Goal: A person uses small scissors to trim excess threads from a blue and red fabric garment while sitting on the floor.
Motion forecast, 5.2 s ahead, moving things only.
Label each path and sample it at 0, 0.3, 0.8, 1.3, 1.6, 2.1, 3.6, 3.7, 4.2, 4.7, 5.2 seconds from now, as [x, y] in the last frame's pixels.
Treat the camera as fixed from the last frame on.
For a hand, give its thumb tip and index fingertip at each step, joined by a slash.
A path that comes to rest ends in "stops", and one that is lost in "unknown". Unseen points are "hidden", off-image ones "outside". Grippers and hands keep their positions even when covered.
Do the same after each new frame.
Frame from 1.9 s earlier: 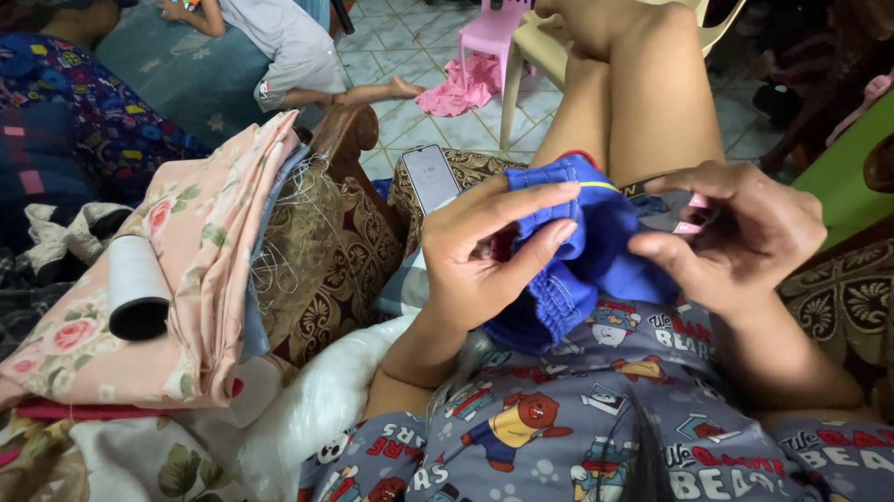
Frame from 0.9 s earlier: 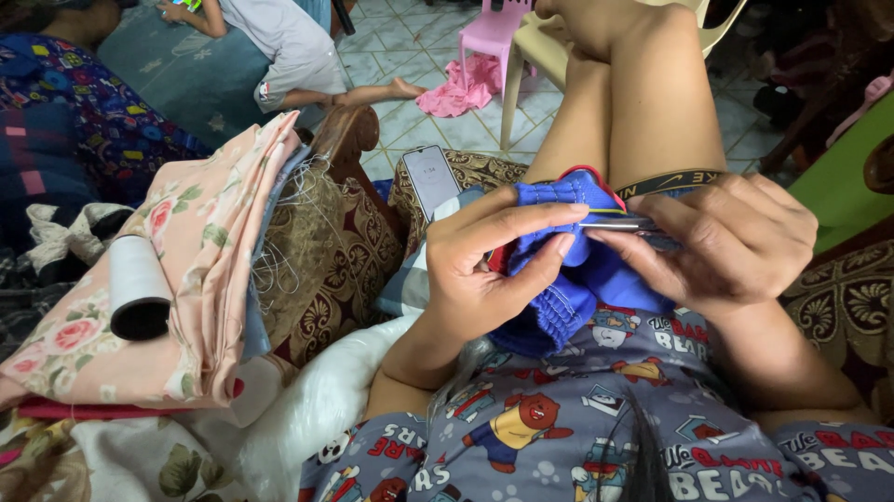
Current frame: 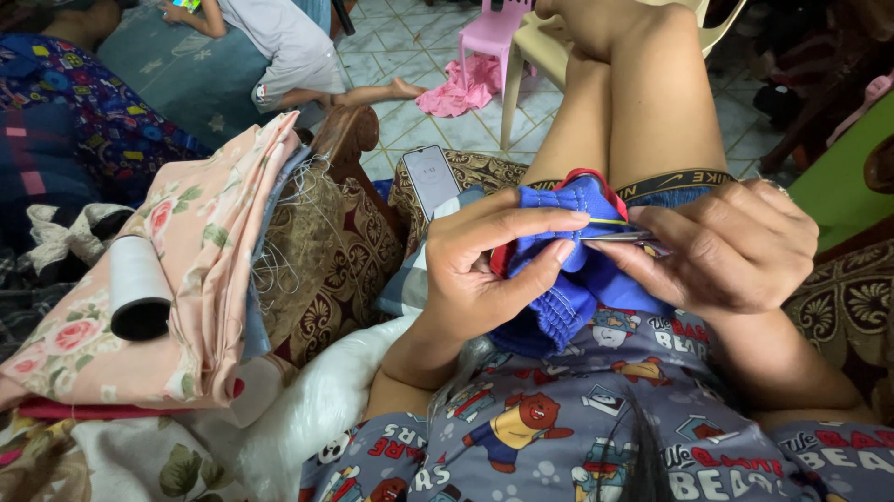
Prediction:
left hand: [567, 239]/[579, 217] [567, 235]/[577, 215] [567, 236]/[579, 211] [565, 235]/[573, 202] [565, 235]/[574, 201] [565, 230]/[575, 203] [561, 232]/[568, 193] [560, 230]/[566, 194] [561, 232]/[567, 194] [564, 233]/[571, 201] [559, 230]/[565, 196]

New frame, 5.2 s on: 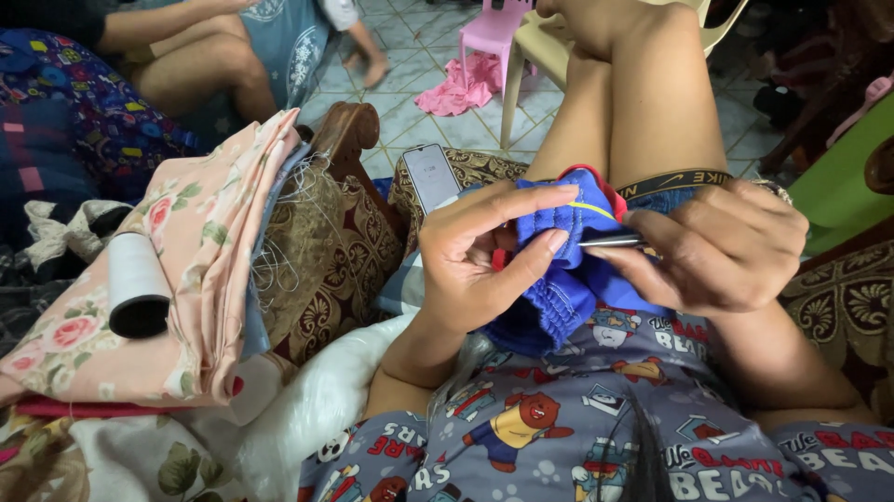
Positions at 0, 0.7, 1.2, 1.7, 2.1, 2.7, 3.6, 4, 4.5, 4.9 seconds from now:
small pink-handled thread scissors: [626, 241] [624, 241] [618, 238] [622, 241] [620, 243] [608, 241] [614, 243] [613, 243] [602, 242] [610, 246]
left hand: [561, 230]/[567, 196] [561, 231]/[566, 198] [560, 228]/[568, 196] [560, 224]/[563, 193] [561, 227]/[565, 196] [557, 222]/[562, 191] [556, 220]/[557, 190] [556, 222]/[558, 191] [556, 217]/[561, 189] [554, 216]/[552, 183]
right hand: [595, 250]/[629, 215] [585, 245]/[630, 217] [589, 242]/[625, 214] [589, 250]/[629, 213] [586, 253]/[624, 214] [583, 246]/[620, 223] [588, 253]/[621, 214] [585, 254]/[618, 215] [585, 252]/[612, 225] [575, 257]/[620, 224]

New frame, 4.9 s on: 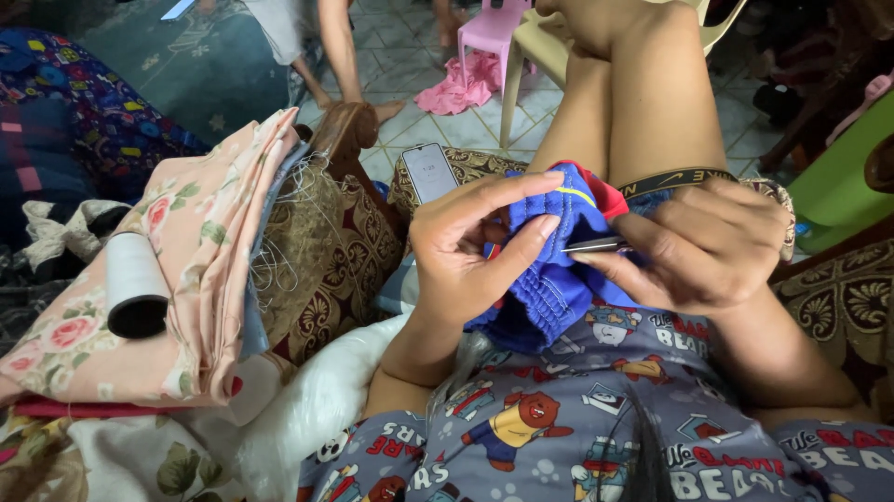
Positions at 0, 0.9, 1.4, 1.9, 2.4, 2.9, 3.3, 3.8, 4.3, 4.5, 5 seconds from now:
blue and red garment: [559, 254] [560, 259] [560, 257] [585, 234] [588, 254] [577, 248] [576, 249] [575, 247] [573, 245] [571, 242] [568, 238]
small pink-handled thread scissors: [609, 245] [603, 249] [614, 243] [680, 231] [688, 203] [637, 245] [635, 246] [635, 246] [627, 240] stops
left hand: [552, 215]/[550, 182] [553, 216]/[554, 184] [556, 220]/[558, 189] [576, 239]/[512, 115] [579, 251]/[591, 230] [574, 260]/[581, 219] [576, 260]/[580, 219] [579, 258]/[581, 219] [575, 258]/[584, 204] [573, 253]/[581, 201] [568, 244]/[581, 199]
right hand: [574, 257]/[619, 223] [574, 259]/[612, 226] [582, 257]/[621, 219] [618, 238]/[628, 210] [622, 248]/[668, 173] [607, 253]/[642, 201] [594, 250]/[643, 207] [590, 250]/[637, 203] [591, 251]/[636, 219] [587, 260]/[640, 216] [586, 249]/[637, 212]

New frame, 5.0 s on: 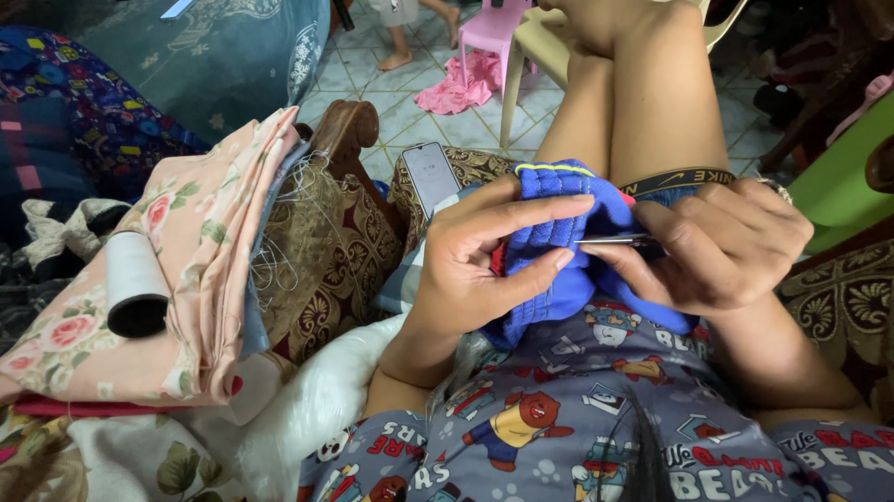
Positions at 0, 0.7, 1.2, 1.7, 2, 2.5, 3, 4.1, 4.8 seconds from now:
left hand: [570, 246]/[583, 201] [570, 243]/[583, 199] [566, 244]/[581, 194] [566, 240]/[579, 193] [569, 243]/[582, 195] [566, 244]/[579, 188] [563, 244]/[577, 185] [563, 242]/[574, 180] [559, 242]/[572, 177]

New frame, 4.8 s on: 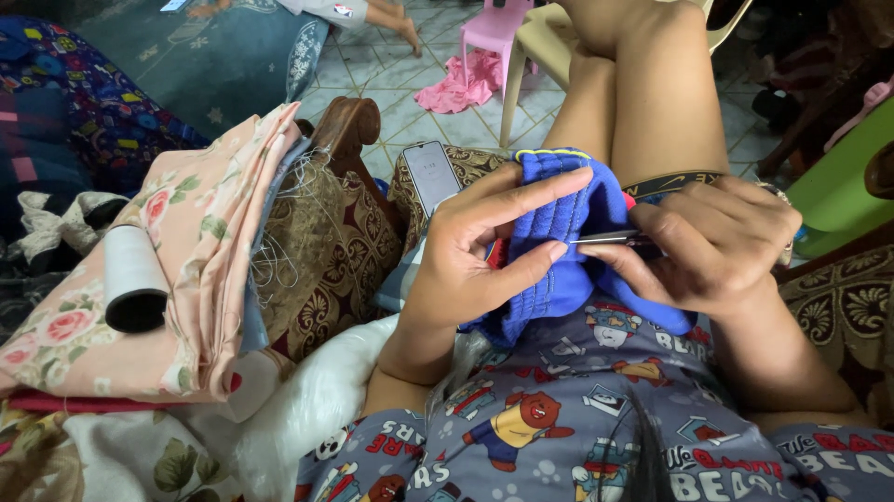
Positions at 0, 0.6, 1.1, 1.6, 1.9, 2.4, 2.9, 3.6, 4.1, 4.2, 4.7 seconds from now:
left hand: [566, 242]/[581, 177] [568, 244]/[580, 177] [569, 254]/[593, 180] [568, 247]/[583, 174] [565, 244]/[580, 170] [566, 241]/[580, 169] [564, 239]/[576, 167] [558, 233]/[572, 151] stops

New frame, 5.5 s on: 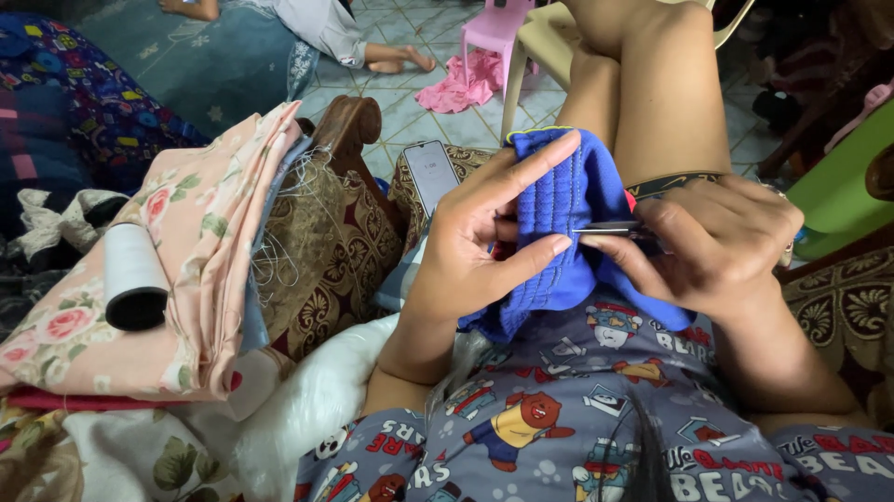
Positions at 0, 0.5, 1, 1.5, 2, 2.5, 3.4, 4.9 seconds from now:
blue and red garment: [567, 224] [568, 227] [567, 229] [565, 227] [564, 227] [569, 227] [588, 182] [568, 249]
small pink-handled thread scissors: [626, 229] [623, 233] [629, 234] [626, 238] [626, 236] [624, 239] [624, 251] [614, 277]
left hand: [567, 236]/[569, 148] [568, 240]/[576, 153] [568, 243]/[574, 154] [561, 237]/[565, 144] [561, 239]/[564, 146] [567, 237]/[576, 150] [559, 228]/[568, 122] [579, 231]/[559, 191]
right hand: [596, 239]/[642, 219] [594, 243]/[637, 223] [590, 248]/[650, 229] [586, 251]/[643, 224] [587, 249]/[643, 224] [586, 250]/[634, 225] [608, 223]/[625, 195] [630, 276]/[591, 220]

